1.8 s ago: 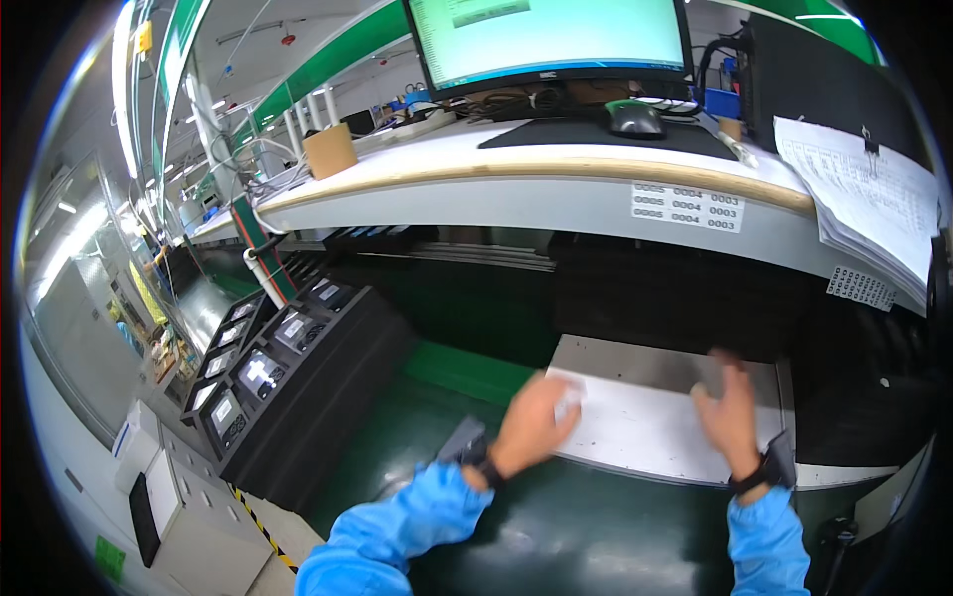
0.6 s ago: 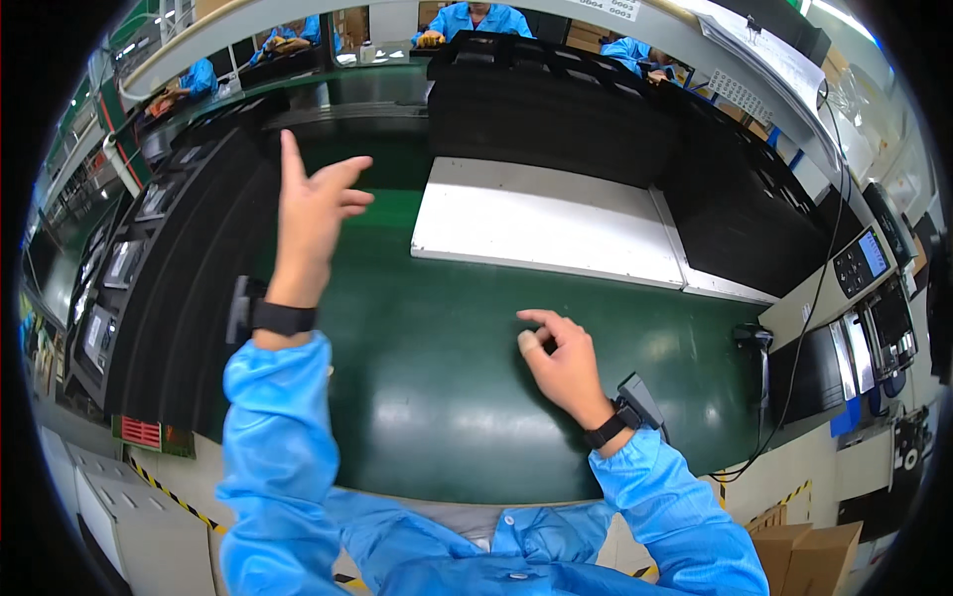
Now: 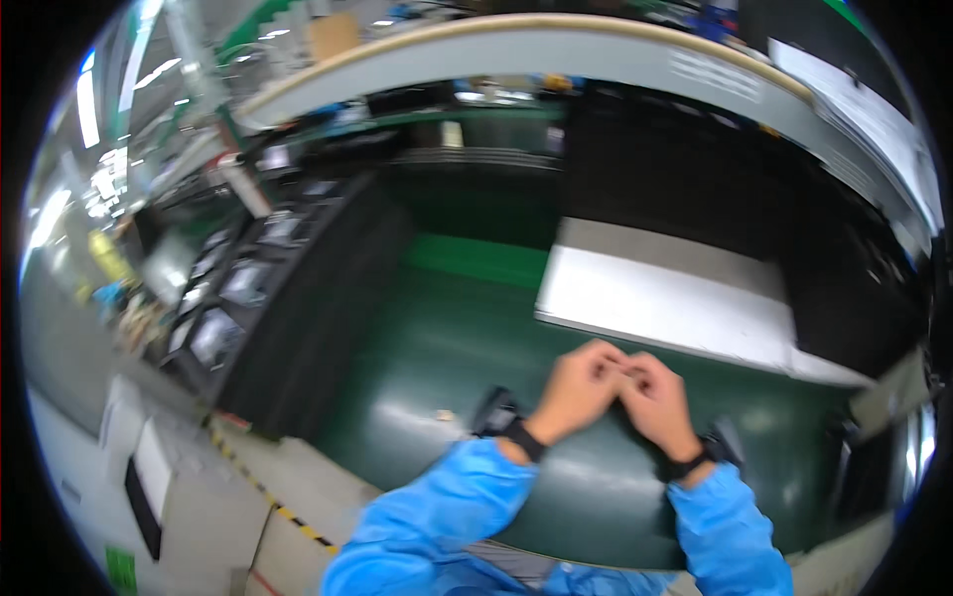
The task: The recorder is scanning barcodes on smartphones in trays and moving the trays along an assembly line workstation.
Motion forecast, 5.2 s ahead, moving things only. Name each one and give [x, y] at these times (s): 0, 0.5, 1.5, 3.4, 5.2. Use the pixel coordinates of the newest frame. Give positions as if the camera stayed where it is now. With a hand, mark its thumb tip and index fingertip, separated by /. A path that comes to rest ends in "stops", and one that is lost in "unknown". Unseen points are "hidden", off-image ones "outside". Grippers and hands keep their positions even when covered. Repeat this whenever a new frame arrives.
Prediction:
left hand: [618, 368]/[620, 362] [613, 381]/[613, 374] [607, 391]/[608, 382] outside unknown
right hand: [617, 376]/[618, 369] [618, 387]/[618, 385] [609, 397]/[609, 391] [608, 386]/[608, 384] [604, 396]/[604, 390]

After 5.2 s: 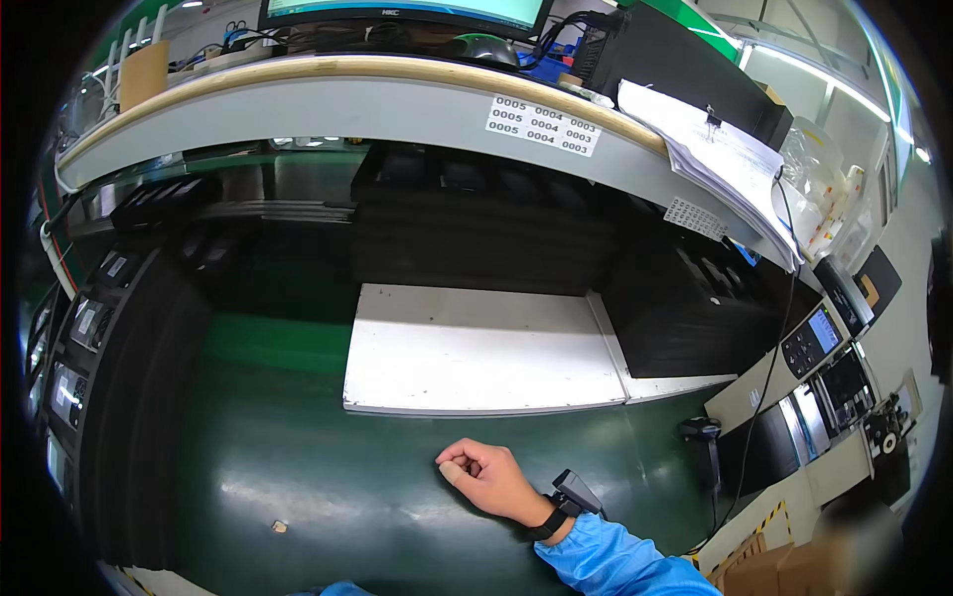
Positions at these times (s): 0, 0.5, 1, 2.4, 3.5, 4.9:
black foam tray with four phones: [213, 247] [213, 247] [213, 247] [230, 267] [223, 286] [414, 456]
right hand: [442, 469]/[441, 461] [446, 467]/[445, 462] [445, 468]/[444, 464] [457, 466]/[457, 465] [447, 462]/[447, 462] [588, 467]/[599, 464]

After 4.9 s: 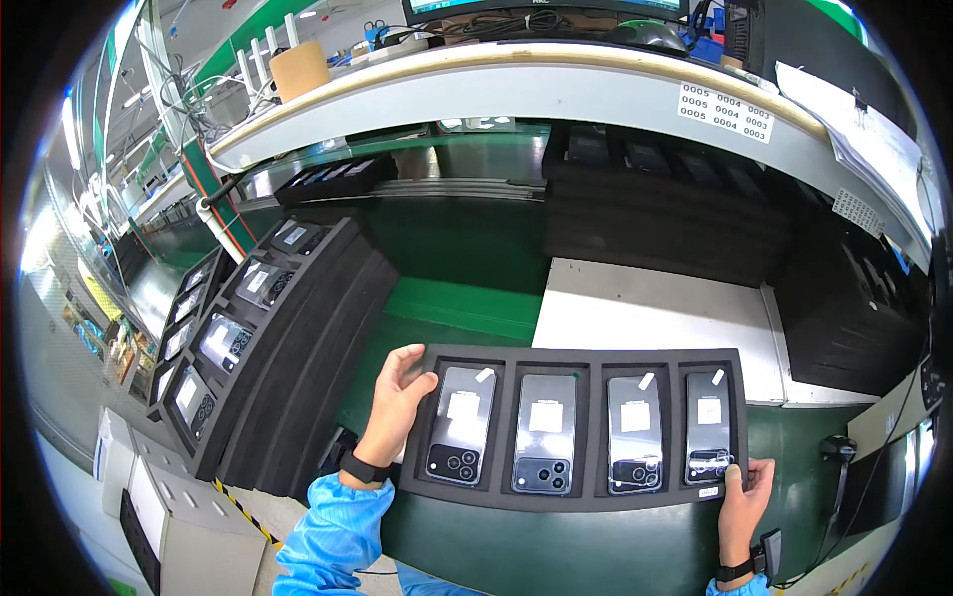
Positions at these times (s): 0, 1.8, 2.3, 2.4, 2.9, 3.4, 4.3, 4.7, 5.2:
left hand: [432, 377]/[423, 349] [600, 567]/[610, 554] outside/[591, 592] outside [655, 577]/[675, 528] outside/[661, 563] [619, 544]/[624, 533] [678, 512]/[682, 494] [642, 496]/[649, 488]
right hand: [734, 469]/[744, 468] [486, 580]/[468, 513] [588, 541]/[575, 517] [579, 515]/[568, 494] [531, 563]/[530, 553] [529, 588]/[528, 580] [664, 466]/[621, 477] [787, 319]/[787, 309] [748, 334]/[732, 334]

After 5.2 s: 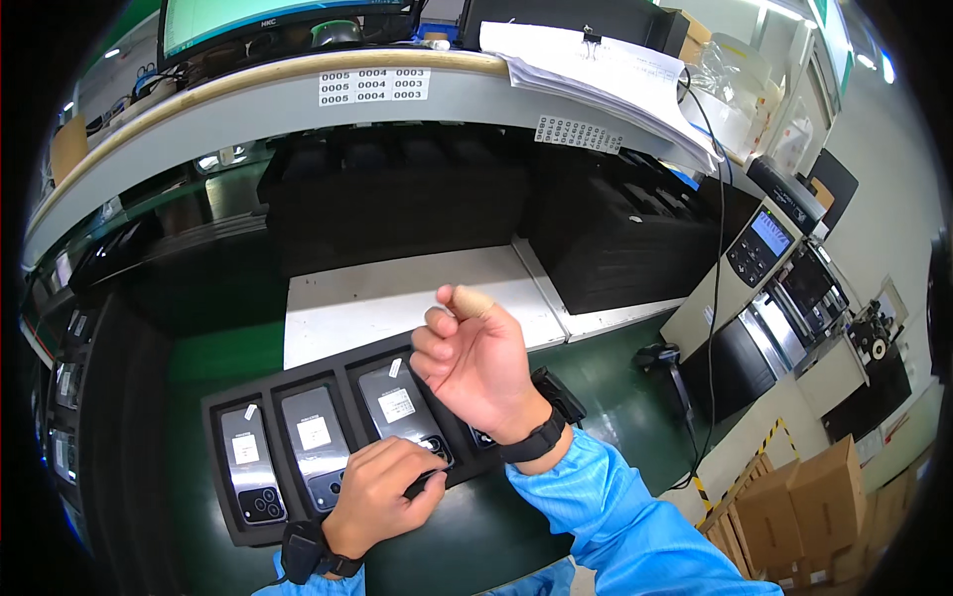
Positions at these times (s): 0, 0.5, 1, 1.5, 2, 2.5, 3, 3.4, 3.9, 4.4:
black foam tray with four phones: [356, 426] [356, 426] [356, 426] [356, 426] [373, 427] [312, 456] [337, 453] stops
black handheld barcode scanner: [660, 362] [660, 362] [658, 360] [661, 366] [663, 369] [651, 367] [637, 366] [632, 368] [497, 422] [585, 388]
left hand: [436, 476]/[435, 467] [454, 485]/[453, 479] [440, 484]/[441, 477] [334, 360]/[330, 346] [262, 506]/[227, 476] [224, 506]/[197, 496] [389, 356]/[386, 332] [454, 386]/[449, 359] [455, 381]/[446, 356] [477, 392]/[466, 358]
right hand: [462, 287]/[441, 293] [531, 390]/[525, 387] [650, 378]/[664, 360] [660, 389]/[677, 370] [543, 386]/[542, 387] [489, 400]/[488, 392] [636, 373]/[661, 345] [637, 393]/[648, 375] [504, 448]/[522, 383] [589, 406]/[603, 361]

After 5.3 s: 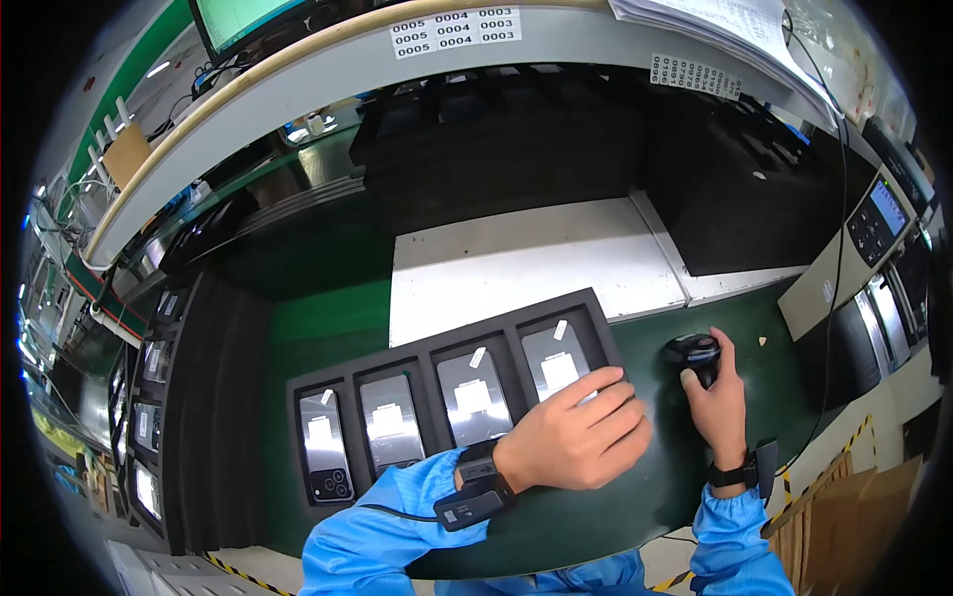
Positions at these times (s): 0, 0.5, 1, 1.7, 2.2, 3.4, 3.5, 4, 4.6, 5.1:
black handheld barcode scanner: [695, 356] [697, 357] [692, 357] [688, 363] [696, 369] [696, 369] [696, 369] [695, 354] [527, 414] [704, 350]
left hand: [630, 434]/[636, 426] [598, 367]/[591, 326] [606, 346]/[589, 312] [587, 348]/[562, 303] [595, 340]/[571, 310] [610, 332]/[591, 302] [605, 334]/[587, 305] [572, 349]/[562, 309] [496, 359]/[501, 342] [510, 361]/[498, 347]
right hand: [691, 373]/[714, 330] [701, 372]/[720, 326] [704, 370]/[722, 328] [703, 369]/[733, 322] [880, 270]/[866, 263] [639, 413]/[644, 420] [633, 414]/[638, 411] [694, 389]/[716, 356] [528, 466]/[520, 451] [686, 385]/[691, 377]

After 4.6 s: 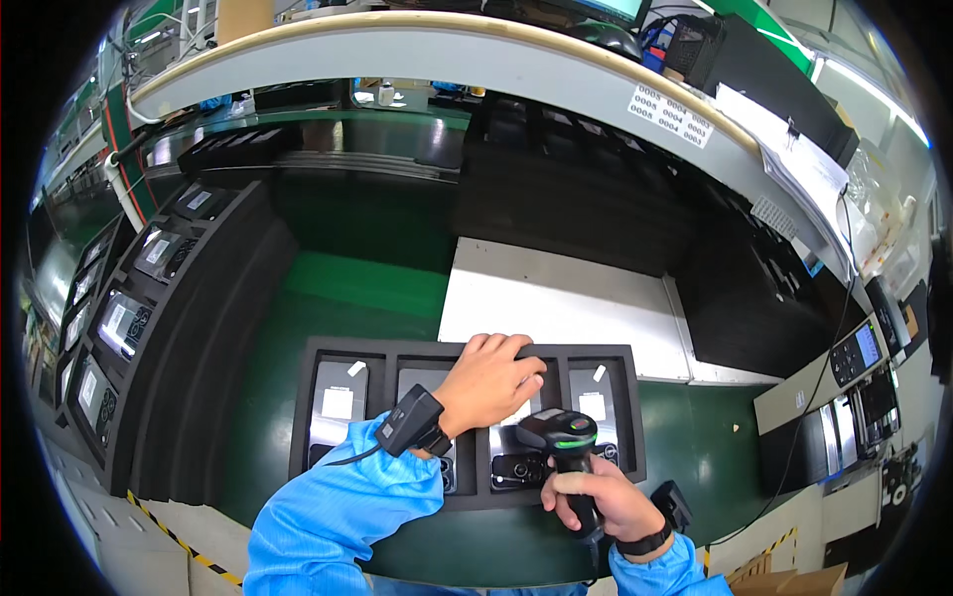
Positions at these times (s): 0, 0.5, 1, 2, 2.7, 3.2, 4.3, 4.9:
black handheld barcode scanner: [560, 438] [691, 424] [683, 421] stops
left hand: [535, 383]/[539, 369] [546, 388]/[535, 373] [545, 381]/[535, 366] [546, 374]/[550, 325] [547, 378]/[549, 331] [547, 378]/[548, 336] unknown
right hand: [557, 483]/[543, 470] [673, 447]/[676, 443] [674, 435]/[676, 437] [680, 428]/[682, 430] [679, 428]/[680, 429] [677, 426]/[678, 427] [839, 390]/[830, 383] [853, 381]/[842, 374]

